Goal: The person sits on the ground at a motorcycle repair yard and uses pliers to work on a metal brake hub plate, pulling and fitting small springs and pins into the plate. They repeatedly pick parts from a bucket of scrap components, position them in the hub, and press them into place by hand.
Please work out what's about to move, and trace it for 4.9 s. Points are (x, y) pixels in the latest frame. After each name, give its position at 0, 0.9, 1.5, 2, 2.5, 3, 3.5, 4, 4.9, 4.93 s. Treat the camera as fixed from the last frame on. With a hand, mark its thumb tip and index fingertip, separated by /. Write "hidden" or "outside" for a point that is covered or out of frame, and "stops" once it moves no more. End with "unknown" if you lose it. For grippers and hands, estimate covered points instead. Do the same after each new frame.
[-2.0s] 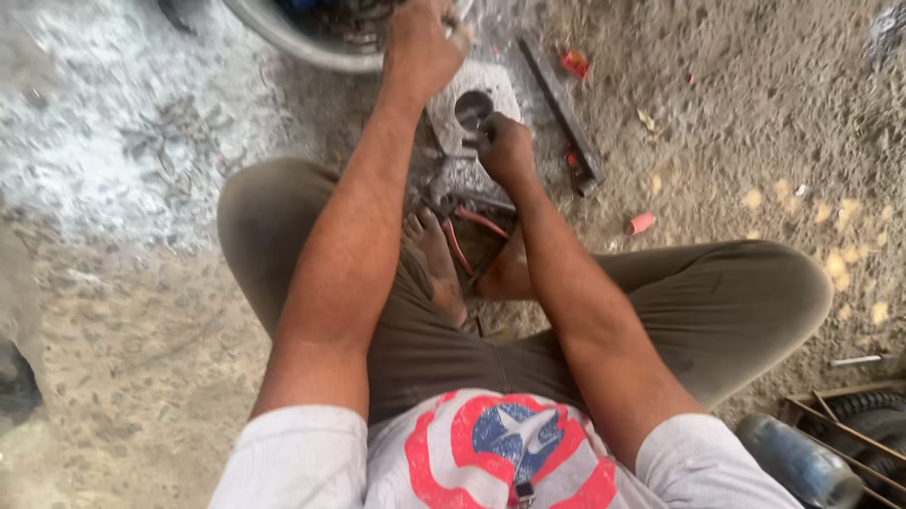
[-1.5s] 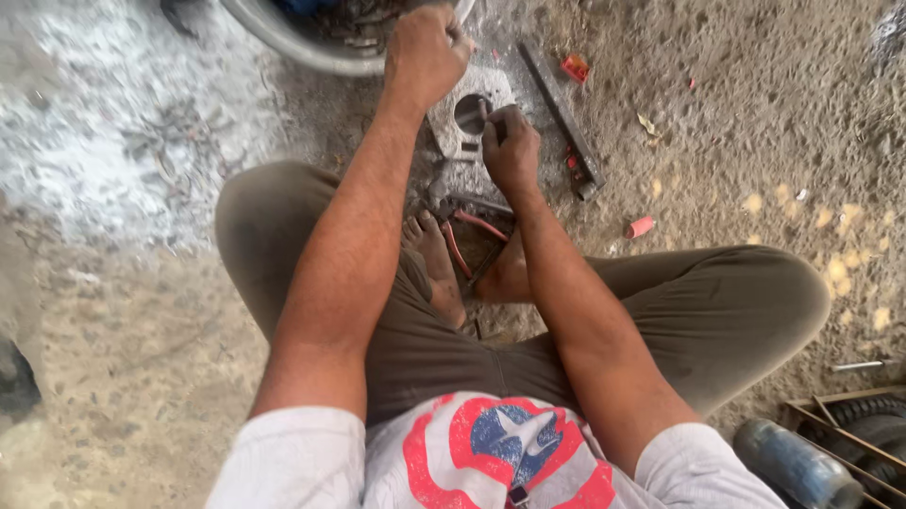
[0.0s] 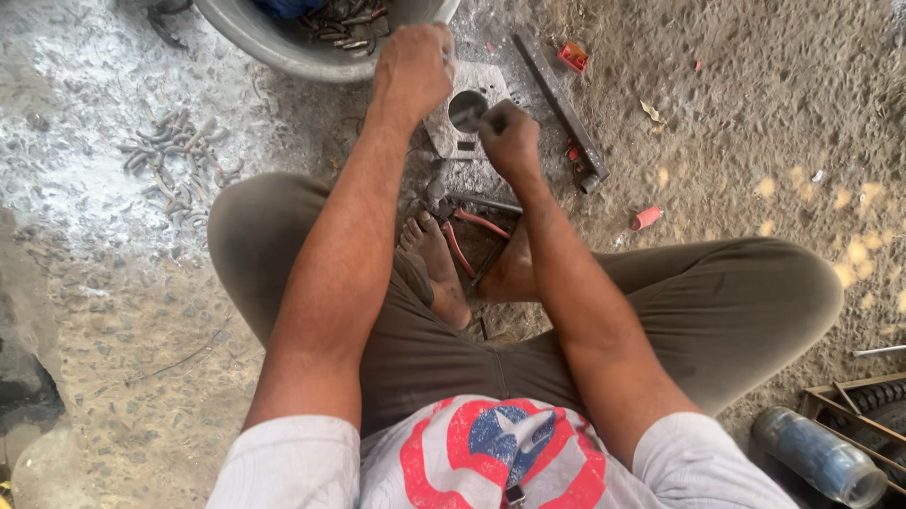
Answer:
small metal hammer: (476, 199) (476, 199) (476, 199) (476, 199) (476, 199) (476, 199) (476, 199) (489, 206) (473, 121) (469, 126)
short bent wire piece: (474, 117) (468, 122) (473, 126) (471, 116) (481, 77) (480, 70) (481, 77) (448, 118) hidden hidden
left hand: (457, 64)/(453, 45) (463, 70)/(456, 52) (468, 72)/(458, 31) (458, 78)/(452, 59) (477, 74)/(476, 60) (471, 82)/(474, 72) (471, 80)/(468, 70) (427, 101)/(431, 97) (421, 92)/(430, 84) (419, 99)/(428, 91)
right hand: (477, 119)/(483, 116) (474, 114)/(482, 112) (479, 116)/(483, 116) (475, 124)/(486, 123) (488, 81)/(493, 80) (489, 75)/(491, 67) (496, 80)/(500, 82) (448, 206)/(463, 192) (468, 130)/(476, 146) (465, 131)/(473, 146)

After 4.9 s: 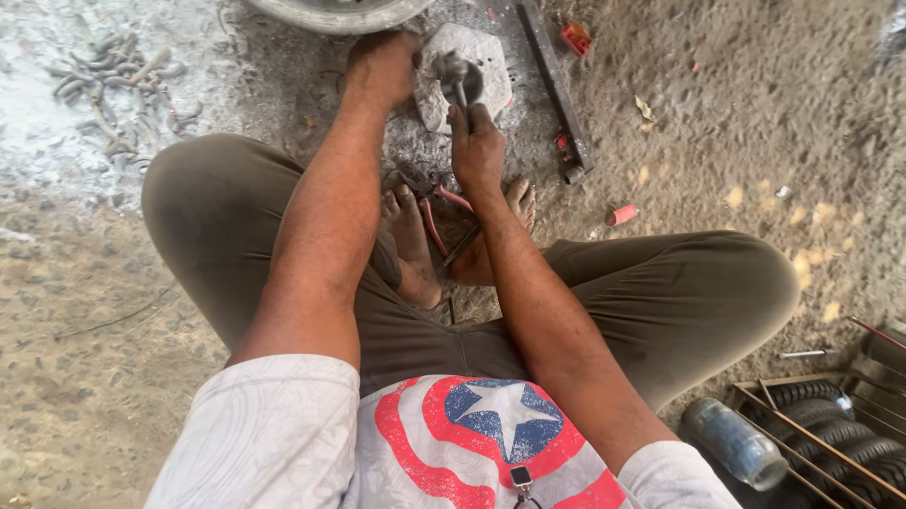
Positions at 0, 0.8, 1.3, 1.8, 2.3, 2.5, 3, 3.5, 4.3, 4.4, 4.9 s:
small metal hammer: (462, 98) (455, 102) (460, 96) (459, 100) (472, 98) (465, 101) (474, 96) (471, 85) (476, 163) stops
short bent wire piece: hidden hidden hidden hidden hidden hidden hidden hidden (462, 81) (478, 91) (480, 86)
left hand: (409, 59)/(419, 51) (405, 63)/(420, 54) (407, 58)/(420, 49) (404, 61)/(422, 50) (404, 65)/(406, 58) (400, 67)/(407, 55) (410, 56)/(425, 48) (417, 52)/(420, 51) (466, 90)/(467, 75) (480, 97)/(478, 84) (457, 58)/(448, 52)
right hand: (455, 102)/(462, 119) (449, 106)/(450, 120) (453, 103)/(454, 121) (450, 107)/(453, 124) (461, 101)/(462, 126) (456, 103)/(456, 122) (465, 99)/(464, 116) (459, 94)/(459, 111) (467, 116)/(475, 117) (477, 91)/(483, 88) (490, 86)/(493, 84)

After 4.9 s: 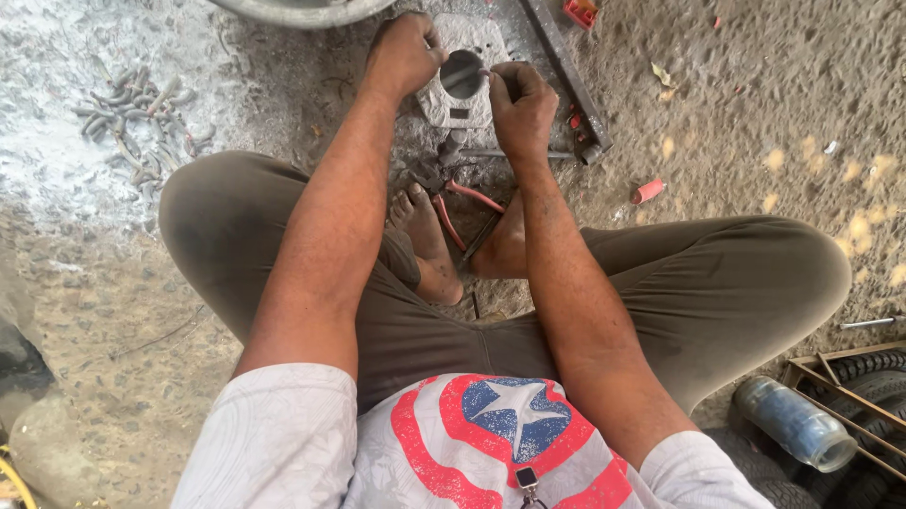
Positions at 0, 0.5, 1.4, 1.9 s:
left hand: (455, 46)/(444, 42) (469, 76)/(465, 70) (473, 28)/(467, 22) (471, 7)/(466, 2)
right hand: (492, 71)/(495, 68) (474, 81)/(479, 73) (463, 69)/(473, 63) (450, 87)/(452, 65)

